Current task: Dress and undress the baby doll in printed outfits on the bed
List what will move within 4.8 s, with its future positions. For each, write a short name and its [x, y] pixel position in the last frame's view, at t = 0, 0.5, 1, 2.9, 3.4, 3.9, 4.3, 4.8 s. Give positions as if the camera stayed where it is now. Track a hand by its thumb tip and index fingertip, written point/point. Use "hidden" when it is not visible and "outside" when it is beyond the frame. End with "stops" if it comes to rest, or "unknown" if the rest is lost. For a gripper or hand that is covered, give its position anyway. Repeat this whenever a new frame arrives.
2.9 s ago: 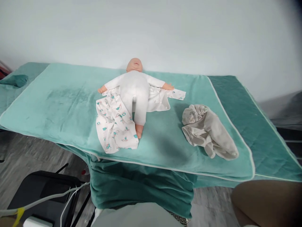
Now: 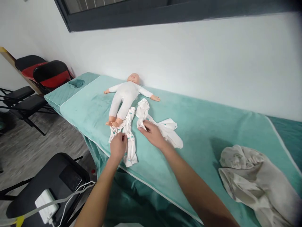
white baby pants with teal print: [126, 140] [142, 149] [155, 162] [84, 153] [70, 167] [57, 181] hidden hidden
white baby shirt with teal print: [159, 126] [160, 128] [154, 132] [92, 150] hidden hidden hidden hidden
left hand: [125, 137]/[125, 137] [162, 150]/[159, 156] [142, 145]/[134, 134] [90, 154]/[80, 153] unknown
right hand: [139, 128]/[141, 131] [141, 141]/[143, 133] [141, 150]/[134, 144] [156, 132]/[155, 127] [149, 137]/[147, 134] [170, 178]/[166, 177] [170, 197]/[164, 197] [203, 193]/[196, 185]

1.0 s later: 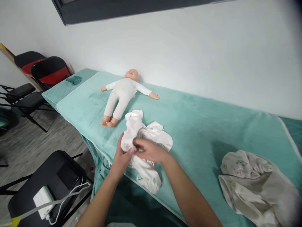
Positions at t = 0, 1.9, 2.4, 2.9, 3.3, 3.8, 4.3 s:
white baby pants with teal print: [144, 169] [77, 154] [64, 167] [51, 180] hidden hidden hidden
white baby shirt with teal print: [147, 134] [85, 151] hidden hidden hidden hidden hidden
left hand: [134, 147]/[128, 134] [84, 154]/[74, 152] unknown
right hand: [133, 152]/[127, 146] [150, 134]/[149, 128] [142, 139]/[142, 135] [163, 183]/[159, 181] [163, 201]/[157, 200] [198, 200]/[191, 192] [198, 193]/[190, 188]

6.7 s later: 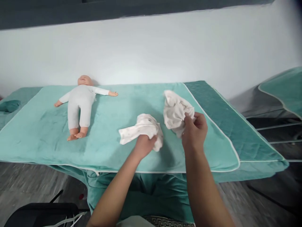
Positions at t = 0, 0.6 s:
cream baby garment: [143, 129] [124, 125]
cream floral baby garment: [177, 112] [150, 141]
left hand: [155, 135]/[156, 131] [126, 138]/[128, 138]
right hand: [184, 115]/[184, 117] [144, 137]/[145, 129]

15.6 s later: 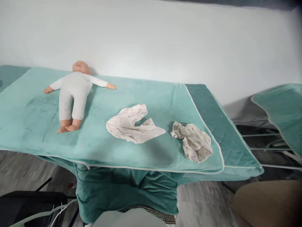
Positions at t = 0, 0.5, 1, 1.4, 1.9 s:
cream baby garment: [132, 126] [132, 126] [132, 126] [133, 129] [147, 98]

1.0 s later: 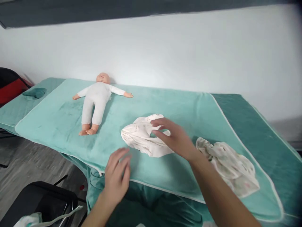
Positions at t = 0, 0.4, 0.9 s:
cream baby garment: [144, 137] [148, 139] [166, 108]
left hand: [128, 155]/[130, 146] [127, 129]/[128, 125] [130, 111]/[138, 102]
right hand: [153, 130]/[152, 124] [134, 127]/[133, 128] [192, 103]/[191, 101]

